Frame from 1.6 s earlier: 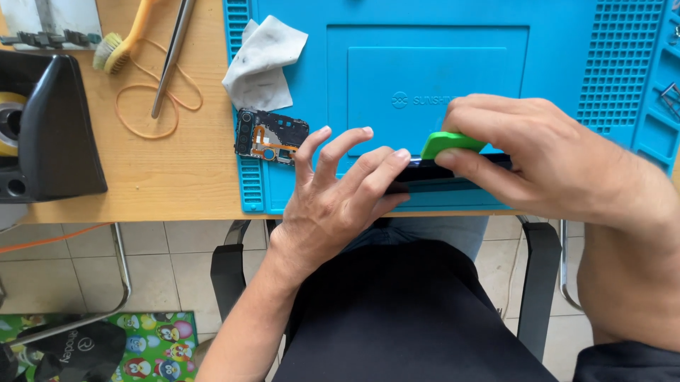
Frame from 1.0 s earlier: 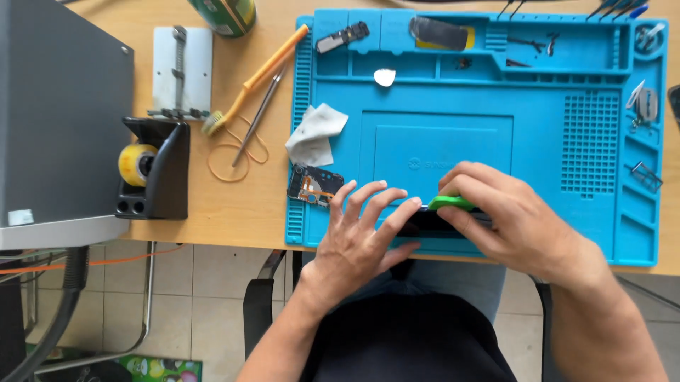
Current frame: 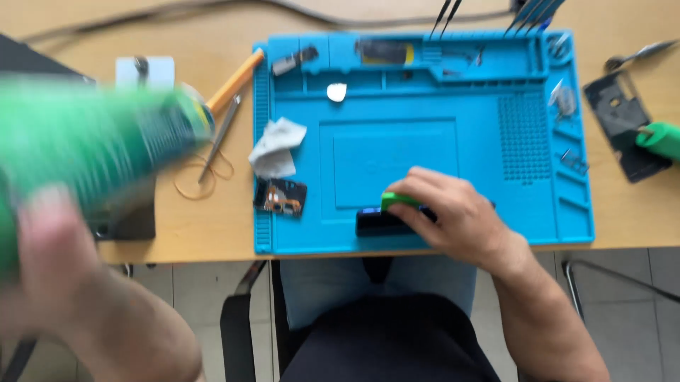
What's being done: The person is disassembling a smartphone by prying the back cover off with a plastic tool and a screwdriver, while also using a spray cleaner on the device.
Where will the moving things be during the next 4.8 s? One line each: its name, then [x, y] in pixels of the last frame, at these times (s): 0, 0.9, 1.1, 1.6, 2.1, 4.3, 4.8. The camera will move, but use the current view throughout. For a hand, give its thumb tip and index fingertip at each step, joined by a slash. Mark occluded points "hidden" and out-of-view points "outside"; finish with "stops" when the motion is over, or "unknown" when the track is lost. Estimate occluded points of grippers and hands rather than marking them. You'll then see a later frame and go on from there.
green spray can with red straw: [243, 143] [333, 283] [333, 276] [333, 275] [334, 273] [195, 65] hidden
right hand: [389, 209]/[389, 200] [392, 212]/[388, 206] [391, 211]/[387, 207] [390, 210]/[387, 206] [390, 209]/[387, 205] [393, 195]/[390, 199] [399, 215]/[392, 209]

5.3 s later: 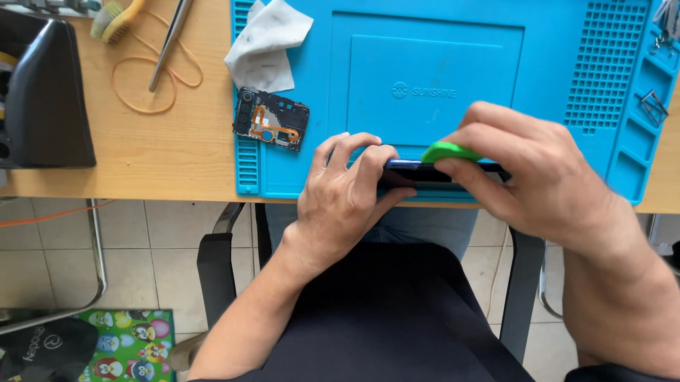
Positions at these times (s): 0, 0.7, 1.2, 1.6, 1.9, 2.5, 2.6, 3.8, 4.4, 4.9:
blue smartphone with black screen: [446, 176] [452, 177] [454, 178] [457, 181] [462, 184] [461, 186] [461, 188] [465, 187] [474, 194] [475, 190]
green pry tool with metal blade: [448, 154] [449, 150] [449, 150] [447, 163] [447, 167] [447, 172] [445, 177] [453, 172] [565, 157] [469, 233]
left hand: [413, 180]/[392, 156] [417, 182]/[390, 158] [419, 183]/[393, 161] [411, 183]/[407, 190] [409, 185]/[408, 191] [405, 183]/[410, 194] [401, 182]/[407, 195] [397, 179]/[418, 193] [375, 191]/[417, 209] [385, 192]/[418, 208]
right hand: [439, 159]/[442, 155] [438, 161]/[444, 157] [437, 162]/[451, 162] [437, 175]/[441, 169] [436, 179]/[442, 172] [438, 183]/[439, 176] [441, 186]/[442, 174] [453, 187]/[455, 177] [543, 153]/[537, 143] [471, 216]/[460, 222]

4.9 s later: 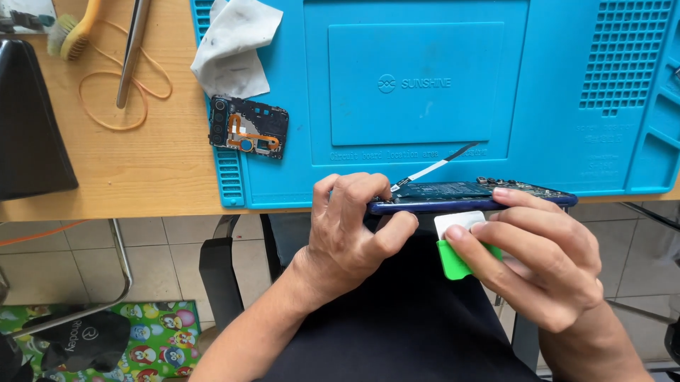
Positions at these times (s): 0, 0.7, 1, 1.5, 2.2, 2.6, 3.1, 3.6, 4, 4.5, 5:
blue smartphone with black screen: [471, 197] [450, 160] [450, 149] [476, 199] [448, 140] [435, 139] stops
green pry tool with metal blade: [465, 246] [511, 128] [491, 97] outside [527, 93] [450, 90] [445, 93] [444, 90] [444, 81] [446, 75] [440, 92]
left hand: [374, 201]/[408, 219] [408, 171]/[406, 134] [416, 172]/[399, 122] [429, 225]/[449, 214] [417, 189]/[385, 98] [414, 185]/[385, 97] stops
right hand: [467, 226]/[454, 235] [491, 117]/[490, 117] [479, 92]/[474, 92] outside [515, 93]/[511, 88] [448, 97]/[447, 90] [448, 97]/[444, 89] [444, 97]/[439, 92] [441, 92]/[452, 87] [439, 89]/[462, 84] [441, 97]/[455, 96]

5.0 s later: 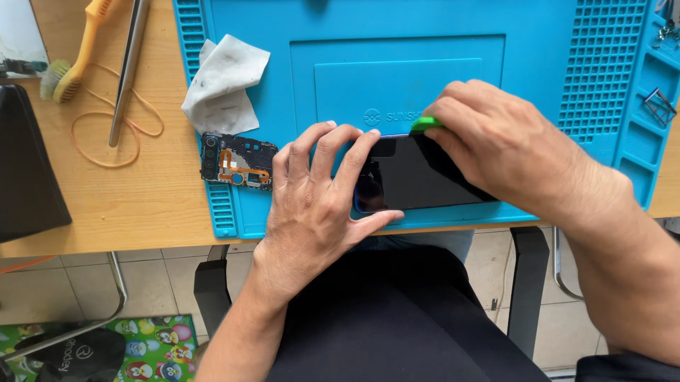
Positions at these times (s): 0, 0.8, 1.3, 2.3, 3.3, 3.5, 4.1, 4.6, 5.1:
blue smartphone with black screen: [427, 171] [435, 172] [434, 167] [435, 149] [433, 149] [424, 156] [425, 149] [432, 146] [447, 160]
green pry tool with metal blade: [425, 125] [441, 111] [519, 120] [484, 148] [475, 160] [463, 151] [471, 142] stops
left hand: [404, 211]/[371, 135] [406, 210]/[372, 136] [404, 212]/[397, 135] [431, 166]/[423, 143] [402, 141]/[417, 142] [405, 182]/[382, 174] [406, 161]/[387, 155] [418, 163]/[396, 149] [432, 200]/[404, 148]
right hand: [427, 129]/[440, 129] [437, 125]/[445, 117] [516, 106]/[503, 104] [498, 149]/[484, 145] [491, 160]/[474, 157] [480, 152]/[460, 150] [488, 133]/[467, 129] [477, 122]/[469, 126] [462, 124]/[461, 126]

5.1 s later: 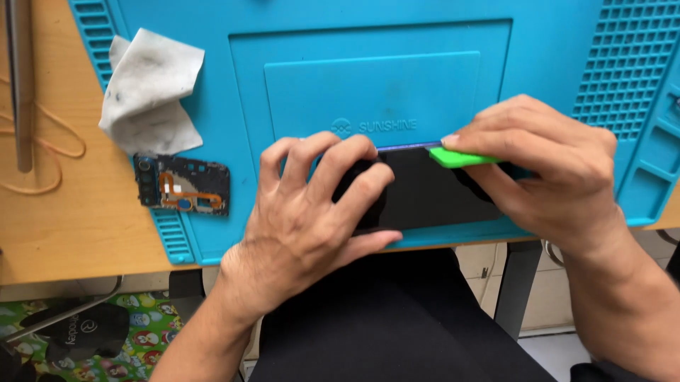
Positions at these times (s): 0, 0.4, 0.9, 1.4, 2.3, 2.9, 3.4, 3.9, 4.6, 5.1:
blue smartphone with black screen: [430, 187] [426, 195] [425, 198] [427, 199] [449, 211] [445, 190] [446, 190] [443, 193] [442, 193] [436, 193]
green pry tool with metal blade: [460, 158] [456, 150] [452, 127] [454, 131] [482, 159] [490, 155] [500, 155] [500, 164] [493, 153] [470, 124]
left hand: [412, 230]/[379, 173] [400, 237]/[382, 173] [402, 240]/[379, 173] [402, 242]/[379, 174] [447, 146]/[482, 143] [450, 149]/[483, 144] [461, 149]/[491, 145] [454, 152]/[491, 156] [445, 145]/[481, 150] [446, 124]/[477, 104]
right hand: [450, 141]/[449, 145] [441, 139]/[444, 144] [447, 138]/[446, 128] [444, 139]/[447, 127] [489, 175]/[537, 108] [447, 229]/[520, 140] [446, 229]/[515, 142] [447, 228]/[508, 146] [450, 230]/[503, 150] [451, 231]/[498, 150]

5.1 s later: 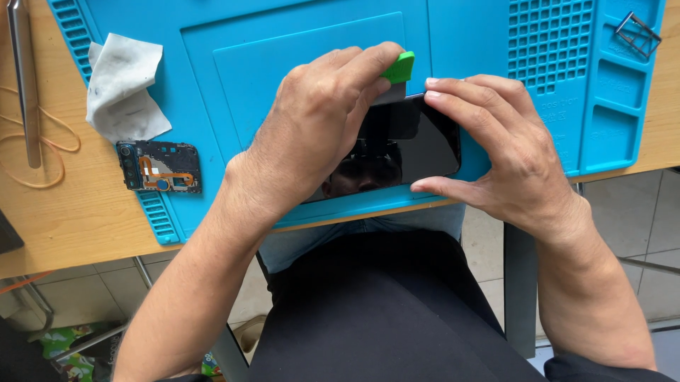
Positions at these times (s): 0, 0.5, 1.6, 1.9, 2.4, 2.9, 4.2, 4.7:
blue smartphone with black screen: [382, 149] [382, 148] [381, 148] [377, 150] [367, 149] [369, 148] [376, 209] [375, 228]
green pry tool with metal blade: [395, 74] [396, 79] [385, 83] [378, 76] [246, 26] [239, 34] stops
green electric screwdriver with long metal shaft: hidden hidden hidden hidden hidden hidden outside [404, 322]
left hand: [378, 81]/[395, 54] [379, 85]/[392, 72] [368, 85]/[380, 75] [365, 85]/[378, 58] [238, 30]/outside [327, 174]/[293, 112] [332, 224]/[314, 208] [329, 231]/[308, 220]
right hand: [406, 186]/[429, 97] [405, 188]/[429, 98] [406, 185]/[427, 99] [405, 187]/[426, 101] [407, 186]/[422, 101] [410, 187]/[420, 106] outside [414, 314]/[392, 272]

